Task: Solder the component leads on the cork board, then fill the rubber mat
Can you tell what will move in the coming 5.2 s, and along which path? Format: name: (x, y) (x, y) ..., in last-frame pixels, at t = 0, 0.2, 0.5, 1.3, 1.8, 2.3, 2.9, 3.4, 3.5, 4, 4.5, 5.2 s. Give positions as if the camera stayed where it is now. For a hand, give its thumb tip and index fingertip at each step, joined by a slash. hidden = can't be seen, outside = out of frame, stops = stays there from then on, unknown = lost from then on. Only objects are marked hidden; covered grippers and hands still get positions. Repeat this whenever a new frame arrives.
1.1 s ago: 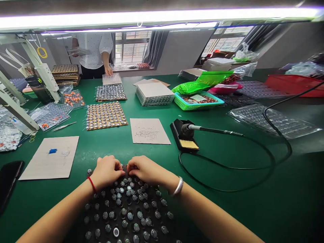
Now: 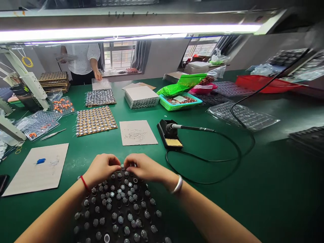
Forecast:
small round metal component: (123, 167) (135, 164) stops
left hand: (119, 168)/(121, 169) (130, 165)/(129, 166) (134, 169)/(131, 169) (126, 181)/(127, 181) (127, 183)/(127, 181) (127, 183)/(129, 182) (128, 182)/(129, 181) (137, 186)/(134, 185) (137, 183)/(133, 181) (126, 181)/(126, 182) (122, 186)/(122, 188) (123, 191)/(124, 193)
right hand: (130, 169)/(126, 171) (134, 162)/(135, 163) (132, 161)/(134, 162) (139, 176)/(136, 180) (143, 169)/(138, 171) (138, 172)/(133, 173) (135, 181)/(137, 183) (141, 174)/(141, 173) (141, 178)/(141, 178) (135, 192)/(134, 193) (138, 187)/(135, 188) (133, 189)/(128, 195)

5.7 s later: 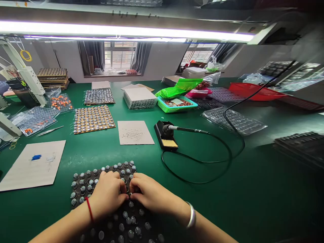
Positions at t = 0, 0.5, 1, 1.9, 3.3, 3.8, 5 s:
left hand: (126, 196)/(125, 197) (120, 195)/(121, 196) (113, 184)/(115, 186) (113, 189)/(114, 191) (84, 178)/(88, 180) (90, 186)/(93, 186) (87, 206)/(87, 207)
right hand: (135, 196)/(133, 197) (137, 195)/(135, 193) (128, 192)/(123, 195) (122, 193)/(117, 191) (114, 196)/(109, 199) (115, 181)/(112, 183) (111, 203)/(103, 212)

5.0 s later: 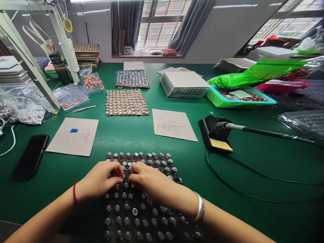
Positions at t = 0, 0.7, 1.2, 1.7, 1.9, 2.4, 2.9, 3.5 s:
small round metal component: hidden (129, 201) (131, 199) (122, 198) (122, 197) (121, 198) (121, 198) (118, 200)
left hand: (121, 180)/(121, 181) (125, 201)/(125, 205) (128, 198)/(127, 202) (120, 196)/(118, 201) (120, 196)/(118, 201) (119, 196)/(117, 200) (119, 197)/(119, 201) (114, 200)/(115, 203)
right hand: (142, 183)/(134, 189) (175, 188)/(172, 190) (197, 215)/(192, 219) (198, 219)/(189, 221) (200, 220)/(192, 223) (203, 224)/(195, 227) (199, 217)/(192, 223) (200, 219)/(191, 226)

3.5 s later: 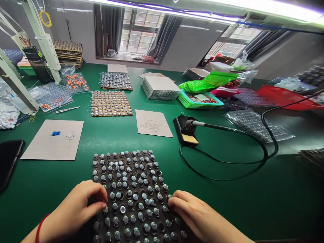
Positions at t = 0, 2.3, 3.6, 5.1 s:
small round metal component: (106, 203) hidden (106, 204) (102, 196)
left hand: (102, 203)/(103, 207) (102, 215)/(101, 213) (104, 206)/(104, 207) (101, 199)/(101, 200)
right hand: (178, 206)/(172, 215) (134, 207)/(125, 209) (124, 206)/(123, 207) (133, 190)/(128, 192)

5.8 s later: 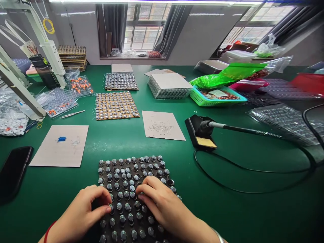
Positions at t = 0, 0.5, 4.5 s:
right hand: (142, 194)/(136, 197) (144, 191)/(130, 193) (195, 227)/(188, 233)

